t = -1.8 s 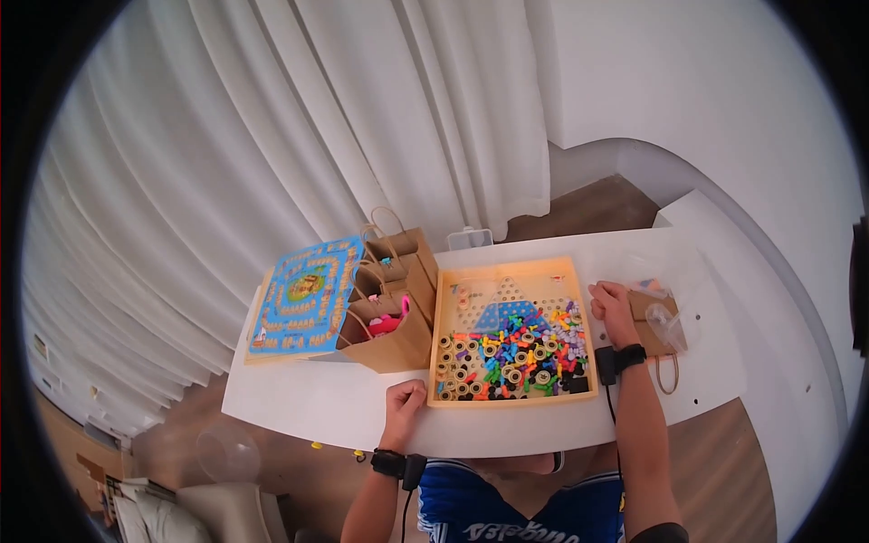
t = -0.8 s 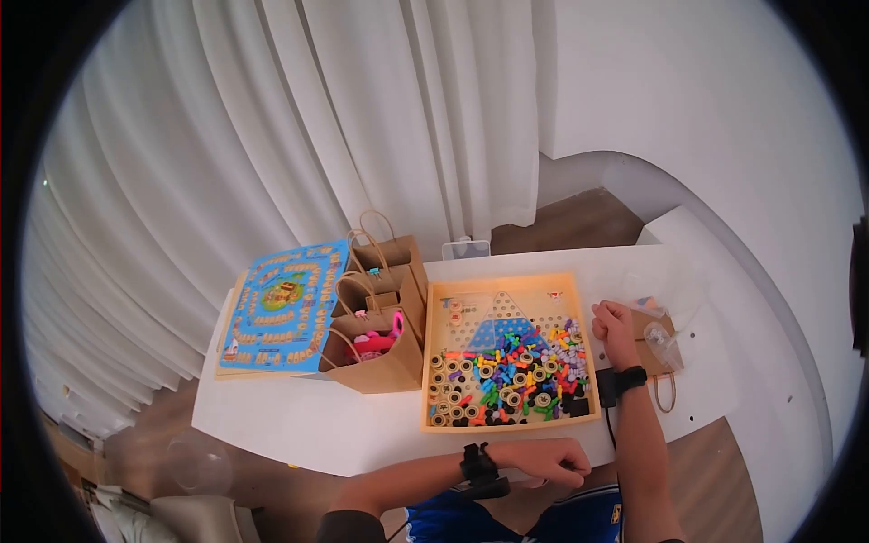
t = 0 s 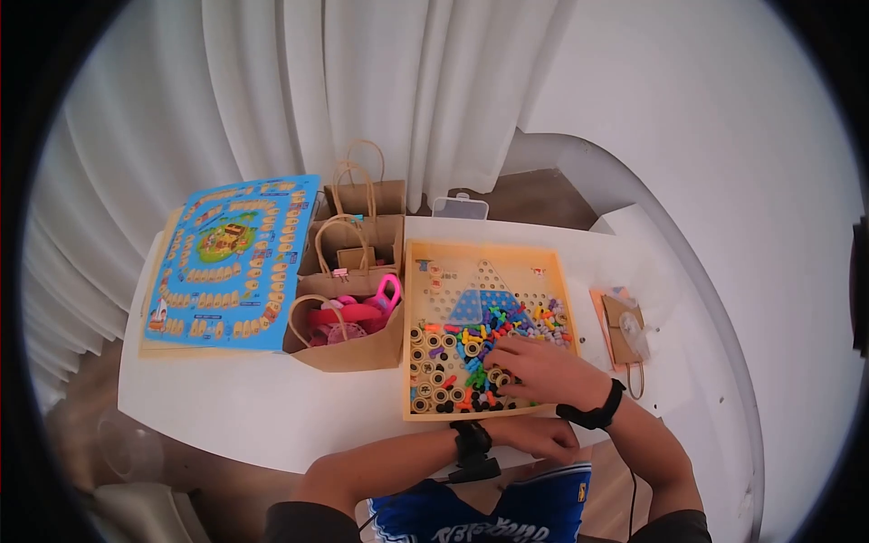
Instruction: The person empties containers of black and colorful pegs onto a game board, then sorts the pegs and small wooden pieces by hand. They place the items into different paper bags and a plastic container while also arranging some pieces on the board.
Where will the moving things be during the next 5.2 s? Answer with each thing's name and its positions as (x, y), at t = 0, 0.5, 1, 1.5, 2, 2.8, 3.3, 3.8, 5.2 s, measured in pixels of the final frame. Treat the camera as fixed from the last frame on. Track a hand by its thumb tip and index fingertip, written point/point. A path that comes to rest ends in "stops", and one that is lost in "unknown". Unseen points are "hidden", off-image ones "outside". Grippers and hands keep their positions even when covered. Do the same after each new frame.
left hand: (573, 459)/(548, 457) (564, 449)/(548, 442) (489, 349)/(480, 354) (488, 346)/(475, 352) (486, 345)/(474, 352) (485, 343)/(473, 349) (485, 342)/(474, 349) (484, 342)/(473, 348) (473, 371)/(456, 369)
right hand: (505, 385)/(496, 365) (528, 362)/(519, 350) (540, 349)/(540, 343) (527, 351)/(531, 342) (529, 364)/(529, 349) (547, 359)/(538, 345) (548, 356)/(541, 349) (522, 361)/(516, 352) (444, 306)/(452, 300)

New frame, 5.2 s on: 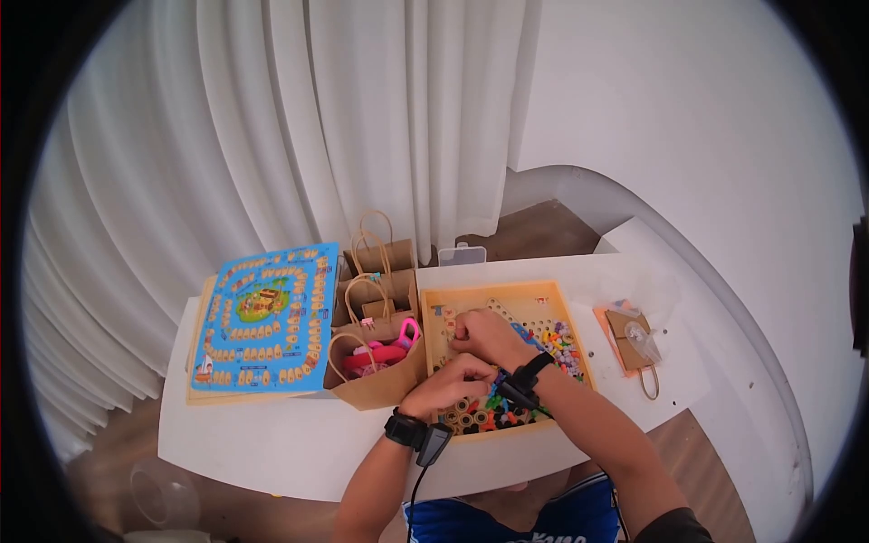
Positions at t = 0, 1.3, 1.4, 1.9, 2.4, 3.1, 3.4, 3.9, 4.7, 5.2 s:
round wooden chess piece: hidden hidden hidden hidden (533, 385) (533, 385) (533, 388) (534, 385) (466, 339) hidden
left hand: (488, 391)/(474, 392) (478, 366)/(462, 374) (478, 367)/(464, 375) (477, 366)/(461, 375) (477, 367)/(461, 375) (477, 367)/(461, 375) (479, 367)/(462, 375) (479, 367)/(464, 376) (493, 397)/(484, 403) (492, 402)/(481, 407)
right hand: (459, 342)/(466, 336) (524, 398)/(519, 383) (523, 403)/(516, 387) (523, 396)/(514, 385) (530, 373)/(525, 367) (538, 377)/(532, 374) (535, 382)/(528, 377) (534, 395)/(527, 386) (465, 348)/(462, 332) (465, 337)/(456, 331)

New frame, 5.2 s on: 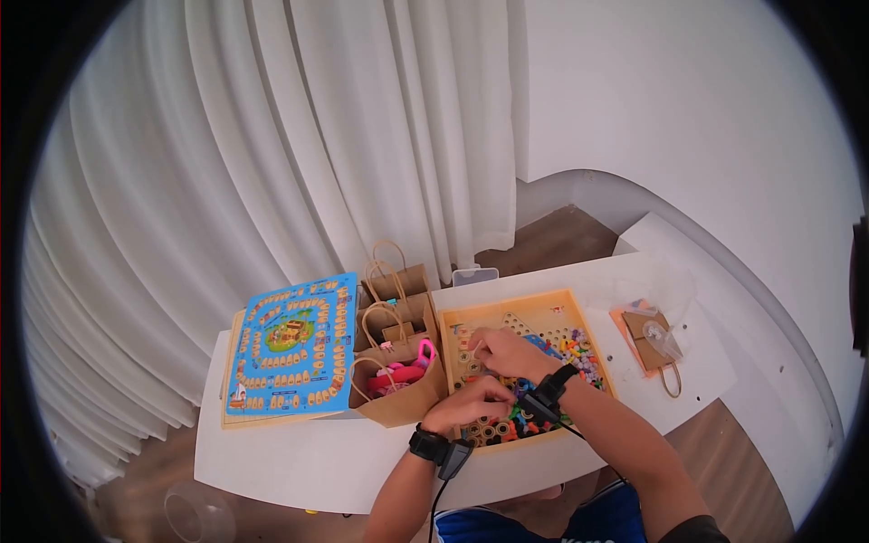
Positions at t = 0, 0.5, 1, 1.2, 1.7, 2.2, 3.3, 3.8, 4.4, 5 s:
round wooden chess piece: hidden hidden hidden hidden hidden (567, 388) (547, 367) (466, 330) hidden hidden
left hand: (509, 412)/(499, 418) (509, 408)/(500, 413) (510, 407)/(511, 408) (508, 407)/(497, 411) (508, 403)/(487, 407) (507, 403)/(489, 405) (507, 404)/(491, 405) (506, 403)/(490, 402) (507, 401)/(495, 402) (488, 374)/(474, 385)
right hand: (482, 352)/(474, 347) (549, 348)/(531, 348) (488, 371)/(477, 370) (515, 351)/(496, 351) (546, 376)/(542, 369) (560, 379)/(554, 378) (546, 371)/(542, 361) (481, 337)/(470, 327) (483, 329)/(474, 319) (493, 418)/(487, 414)

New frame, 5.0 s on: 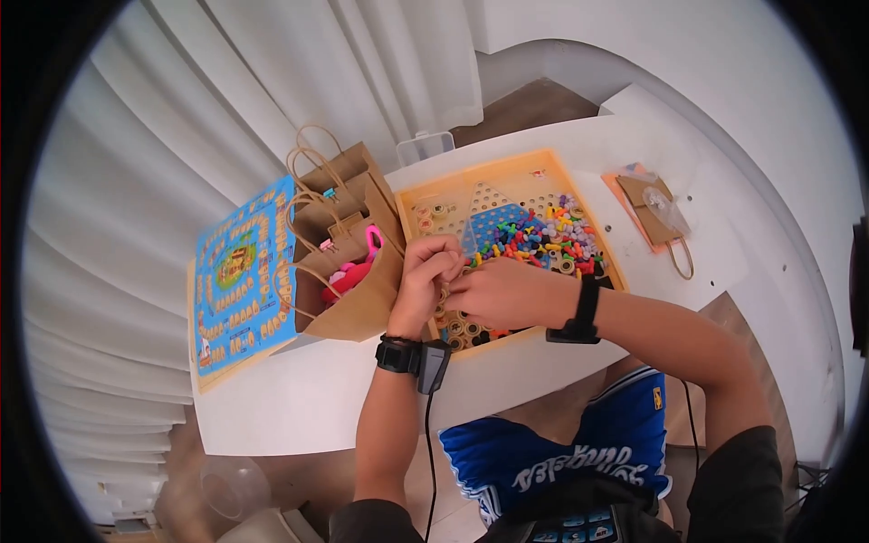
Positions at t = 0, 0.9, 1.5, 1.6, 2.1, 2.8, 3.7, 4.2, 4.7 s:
left hand: (455, 258)/(440, 274) (449, 251)/(439, 265) (450, 250)/(444, 265) (451, 250)/(444, 265) (452, 250)/(446, 264) (451, 251)/(442, 267) (471, 276)/(452, 282) (472, 279)/(463, 284) (468, 268)/(456, 280)
right hand: (473, 312)/(466, 309) (459, 307)/(456, 301) (468, 323)/(456, 321) (470, 323)/(457, 320) (472, 320)/(449, 318) (468, 314)/(459, 314) (456, 222)/(448, 216) (445, 220)/(432, 209) (575, 158)/(575, 166)

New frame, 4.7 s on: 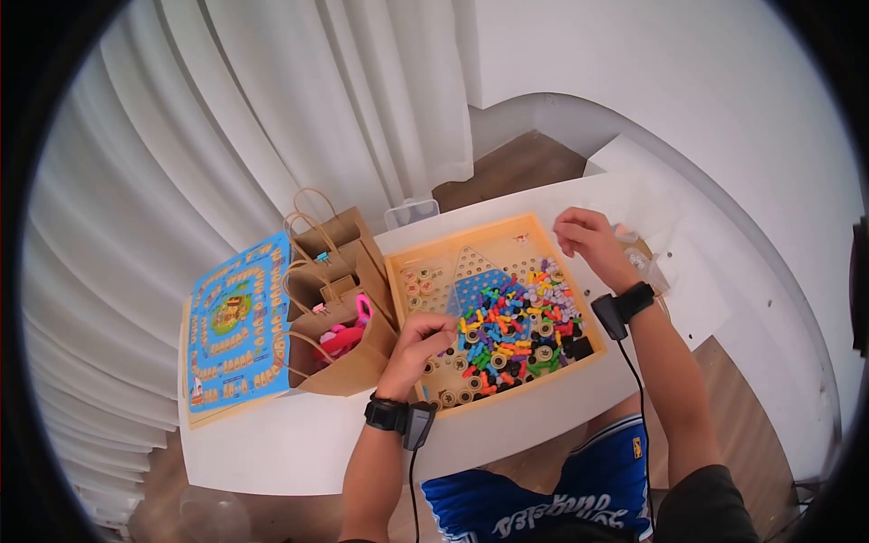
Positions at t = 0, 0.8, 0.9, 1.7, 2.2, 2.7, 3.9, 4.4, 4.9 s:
left hand: (452, 336)/(441, 347) (454, 316)/(454, 303) (451, 321)/(451, 311) (436, 353)/(447, 336) (441, 347)/(448, 333) (449, 332)/(451, 326) (441, 345)/(445, 336) (447, 358)/(450, 342) (456, 346)/(461, 339)
right hand: (557, 229)/(557, 237) (575, 250)/(577, 258) (574, 250)/(577, 259) (573, 250)/(575, 259) (573, 252)/(574, 259) (572, 253)/(573, 259) (566, 255)/(568, 261) stops

